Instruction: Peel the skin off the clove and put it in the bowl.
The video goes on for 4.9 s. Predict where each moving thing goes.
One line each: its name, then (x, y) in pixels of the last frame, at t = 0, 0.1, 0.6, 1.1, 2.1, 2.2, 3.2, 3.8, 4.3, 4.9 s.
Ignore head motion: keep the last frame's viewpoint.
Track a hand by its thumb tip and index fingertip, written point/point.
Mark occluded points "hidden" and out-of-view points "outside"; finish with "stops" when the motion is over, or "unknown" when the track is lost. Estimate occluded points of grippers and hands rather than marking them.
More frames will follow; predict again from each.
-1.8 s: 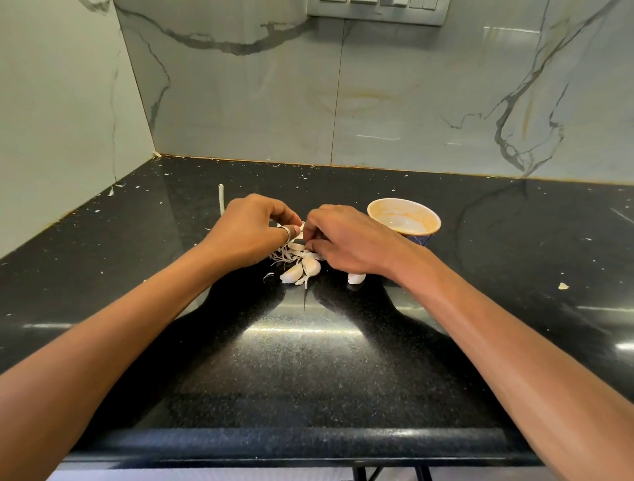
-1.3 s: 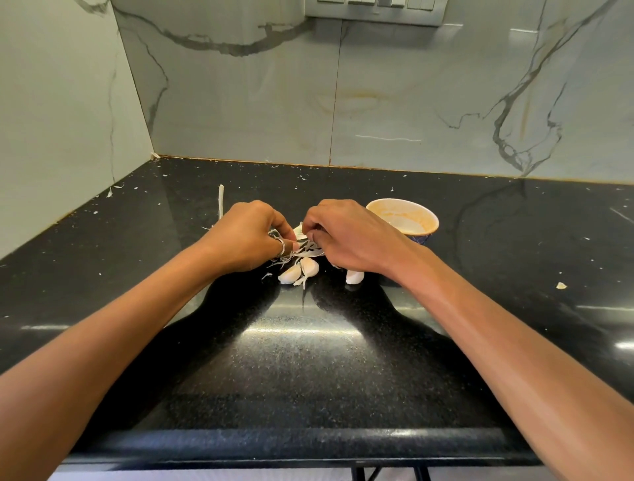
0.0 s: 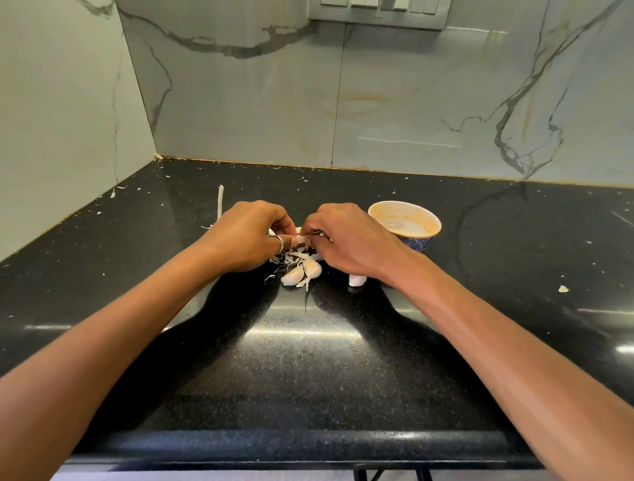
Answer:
small garlic clove: (300, 237) (300, 236) (299, 209) (297, 201) (309, 211) (309, 211) (314, 213) (313, 205) (308, 207) (295, 188)
left hand: (295, 238)/(295, 235) (294, 235)/(298, 231) (306, 214)/(307, 208) (302, 204)/(303, 194) (308, 216)/(316, 212) (308, 216)/(316, 212) (314, 220)/(318, 212) (312, 211)/(315, 203) (308, 215)/(312, 201) (297, 193)/(299, 180)
right hand: (311, 234)/(302, 236) (310, 231)/(303, 234) (307, 211)/(304, 222) (305, 223)/(303, 226) (311, 208)/(308, 219) (311, 207)/(309, 219) (319, 211)/(315, 225) (318, 206)/(312, 218) stops

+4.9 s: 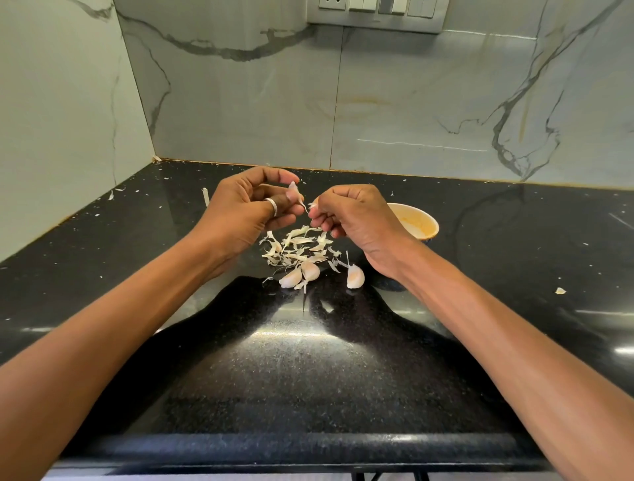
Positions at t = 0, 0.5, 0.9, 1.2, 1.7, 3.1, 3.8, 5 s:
small garlic clove: (293, 190) (296, 196) (302, 201) (304, 203) (304, 204) (312, 210) (321, 201) (305, 209)
left hand: (295, 195)/(297, 182) (295, 203)/(300, 189) (304, 209)/(299, 199) (302, 210)/(300, 205) (293, 205)/(297, 204) (284, 192)/(285, 194) (269, 231)/(282, 222) (301, 217)/(313, 205)
right hand: (319, 207)/(309, 219) (313, 206)/(307, 201) (303, 206)/(300, 206) (302, 206)/(303, 214) (306, 211)/(307, 219) (315, 209)/(308, 211) (323, 197)/(315, 193) (305, 213)/(305, 210)

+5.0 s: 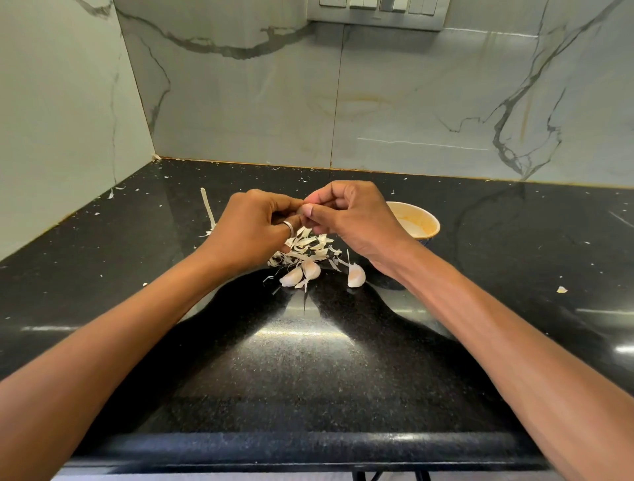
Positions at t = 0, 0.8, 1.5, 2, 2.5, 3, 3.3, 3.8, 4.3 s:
left hand: (302, 216)/(313, 203) (301, 214)/(310, 216) (300, 221)/(313, 218) (302, 218)/(313, 220) (303, 216)/(312, 213) (297, 218)/(310, 217) (293, 222)/(310, 219) (304, 209)/(306, 222) (304, 213)/(311, 220)
right hand: (305, 211)/(305, 208) (310, 209)/(303, 213) (313, 211)/(305, 216) (316, 204)/(308, 208) (315, 200)/(308, 204) (311, 207)/(304, 217) (311, 208)/(305, 219) (318, 202)/(308, 207) (314, 203)/(306, 212)

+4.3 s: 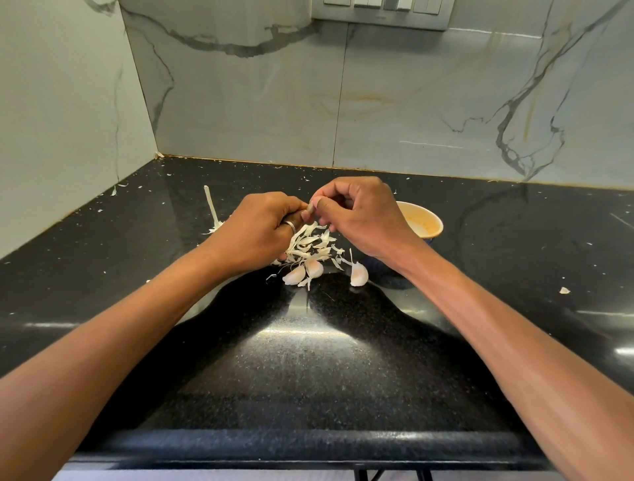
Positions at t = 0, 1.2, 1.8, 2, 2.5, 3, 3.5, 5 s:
small garlic clove: (311, 208) (312, 212) (314, 216) (315, 211) (314, 210) (309, 193) (332, 191) (296, 186)
left hand: (307, 211)/(314, 219) (301, 219)/(308, 227) (309, 220)/(308, 223) (307, 215)/(319, 194) (311, 215)/(308, 203) (306, 197)/(301, 188) (296, 189)/(295, 179) (296, 189)/(299, 174)
right hand: (317, 202)/(309, 210) (320, 211)/(314, 216) (322, 216)/(314, 224) (318, 209)/(313, 218) (320, 208)/(315, 213) (327, 199)/(323, 204) (323, 203)/(319, 209) (310, 208)/(309, 220)

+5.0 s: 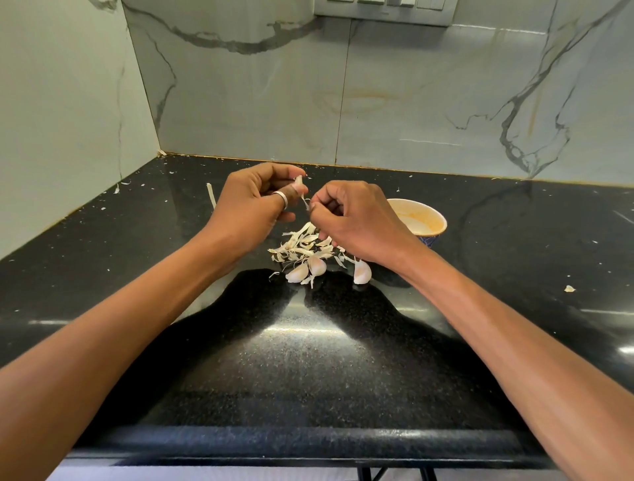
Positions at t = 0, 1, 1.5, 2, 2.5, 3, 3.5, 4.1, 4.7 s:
small garlic clove: (299, 183) (305, 187) (310, 191) (315, 192) (313, 191) (313, 195) (315, 203) (313, 190) (308, 189)
left hand: (299, 186)/(303, 172) (305, 197)/(309, 182) (310, 196)/(305, 188) (311, 202)/(308, 192) (313, 201)/(306, 184) (312, 209)/(311, 187) (312, 216)/(316, 194) (307, 201)/(313, 181) (306, 197)/(312, 187)
right hand: (313, 206)/(312, 218) (324, 207)/(310, 205) (317, 192)/(313, 195) (321, 197)/(312, 187) (321, 196)/(312, 190) (318, 199)/(314, 199) (321, 206)/(315, 207) (315, 202)/(310, 208) (325, 207)/(319, 209)

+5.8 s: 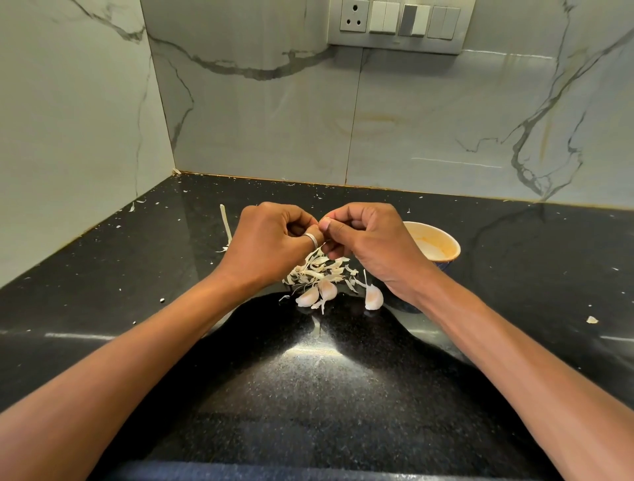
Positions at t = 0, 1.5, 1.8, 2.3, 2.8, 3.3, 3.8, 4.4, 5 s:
left hand: (321, 224)/(320, 233) (320, 224)/(319, 233) (319, 226)/(317, 237) (320, 228)/(316, 237) (317, 229)/(315, 241) (316, 229)/(315, 238) (313, 231)/(315, 238) stops
right hand: (325, 227)/(320, 227) (326, 226)/(320, 227) (323, 230)/(318, 232) (322, 233)/(318, 236) (322, 234)/(318, 237) (322, 229)/(322, 222) (318, 242)/(314, 223) (324, 242)/(315, 232) (327, 236)/(320, 225)

